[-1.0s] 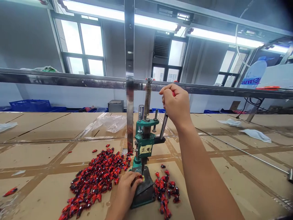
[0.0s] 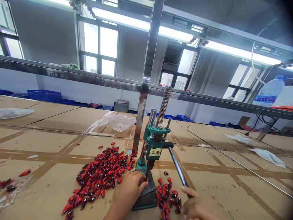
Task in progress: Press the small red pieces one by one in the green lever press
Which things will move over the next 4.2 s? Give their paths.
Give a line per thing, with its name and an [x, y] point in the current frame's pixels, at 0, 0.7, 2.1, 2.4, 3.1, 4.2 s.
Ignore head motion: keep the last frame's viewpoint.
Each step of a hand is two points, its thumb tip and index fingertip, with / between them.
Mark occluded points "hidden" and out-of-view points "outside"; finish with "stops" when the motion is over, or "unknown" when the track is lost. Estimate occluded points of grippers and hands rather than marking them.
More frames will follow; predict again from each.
metal press lever with red grip: [178, 168] [182, 130] [189, 138] [188, 135] [187, 129] [192, 127]
small red and black piece: hidden [68, 219] [146, 177] [144, 178] hidden hidden
left hand: [145, 181]/[146, 180] [76, 217]/[71, 219] [147, 178]/[147, 178] [146, 181]/[146, 180] [153, 191]/[152, 186] [144, 177]/[146, 178]
right hand: [197, 203]/[194, 218] [189, 98]/[195, 113] [208, 122]/[212, 149] unknown

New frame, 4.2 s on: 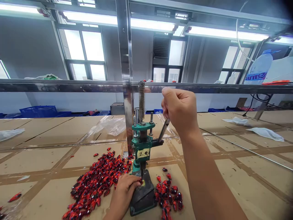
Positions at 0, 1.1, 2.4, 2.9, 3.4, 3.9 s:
metal press lever with red grip: [166, 123] [168, 168] [167, 129] [171, 129] [168, 143] [168, 166]
left hand: [139, 181]/[142, 181] [140, 183]/[140, 184] [127, 180]/[128, 175] [143, 185]/[139, 183] [143, 183]/[139, 184] [140, 184]/[140, 186]
right hand: [165, 89]/[169, 110] [187, 181]/[186, 205] [169, 97]/[173, 122] [171, 96]/[173, 121] [188, 142]/[190, 172] [186, 162]/[190, 201]

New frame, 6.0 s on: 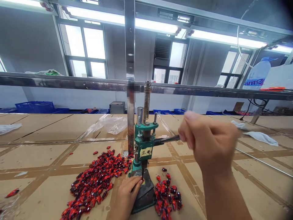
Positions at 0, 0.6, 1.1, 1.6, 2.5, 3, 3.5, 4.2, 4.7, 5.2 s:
metal press lever with red grip: [175, 138] [173, 138] [175, 128] [174, 129] [171, 126] [169, 124] [169, 121] [170, 122] [173, 122] [169, 121]
small red and black piece: hidden hidden hidden [140, 180] [141, 182] [148, 185] [151, 179] stops
small red and black piece: hidden hidden hidden hidden hidden hidden hidden hidden [123, 169] [142, 180]
left hand: [141, 182]/[143, 179] [145, 186]/[145, 187] [125, 171]/[129, 173] [143, 181]/[140, 177] [143, 184]/[142, 184] [149, 188]/[148, 186] [128, 166]/[132, 164] [129, 161]/[131, 159] [122, 170]/[123, 164] [145, 183]/[141, 181]
right hand: [188, 109]/[195, 143] [196, 120]/[193, 144] [183, 95]/[182, 118] [183, 94]/[182, 118] unknown

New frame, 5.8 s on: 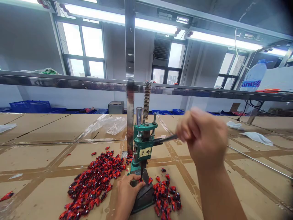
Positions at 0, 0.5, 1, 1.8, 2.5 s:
metal press lever with red grip: [172, 137] [176, 159] [170, 124] [172, 124] [170, 120]
small red and black piece: hidden hidden hidden [134, 174] [139, 177]
left hand: [142, 182]/[141, 179] [141, 183]/[140, 184] [120, 175]/[124, 171] [134, 174]/[136, 172] [137, 181]/[139, 176]
right hand: [198, 118]/[197, 144] [195, 180]/[194, 204] [171, 91]/[178, 113] [171, 89]/[176, 110] [167, 85]/[172, 104]

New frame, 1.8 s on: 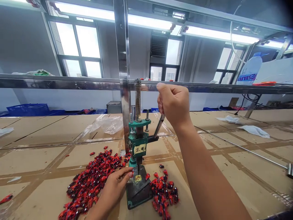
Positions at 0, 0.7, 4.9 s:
small red and black piece: [131, 172] [137, 175] hidden
left hand: [131, 172]/[133, 170] [135, 178]/[137, 174] unknown
right hand: [159, 85]/[164, 106] [155, 81]/[162, 100] unknown

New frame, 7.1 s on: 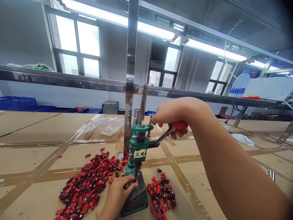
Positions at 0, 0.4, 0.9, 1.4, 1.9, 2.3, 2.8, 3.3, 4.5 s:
metal press lever with red grip: [168, 132] [165, 144] [163, 165] [166, 130] [168, 132] [168, 133] [157, 144] [164, 163] [165, 128]
left hand: [135, 184]/[136, 181] [135, 184]/[135, 181] [134, 185]/[134, 184] [125, 176]/[123, 181] [109, 184]/[110, 184] [131, 187]/[132, 182] [137, 185]/[136, 182] [135, 185]/[133, 186] [135, 186]/[135, 184]
right hand: [157, 125]/[161, 128] [161, 138]/[169, 145] [160, 182]/[159, 185] [154, 121]/[160, 124] [159, 125]/[161, 127] [159, 125]/[162, 127] [163, 146]/[163, 145] [160, 166]/[158, 169] [156, 116]/[161, 125]

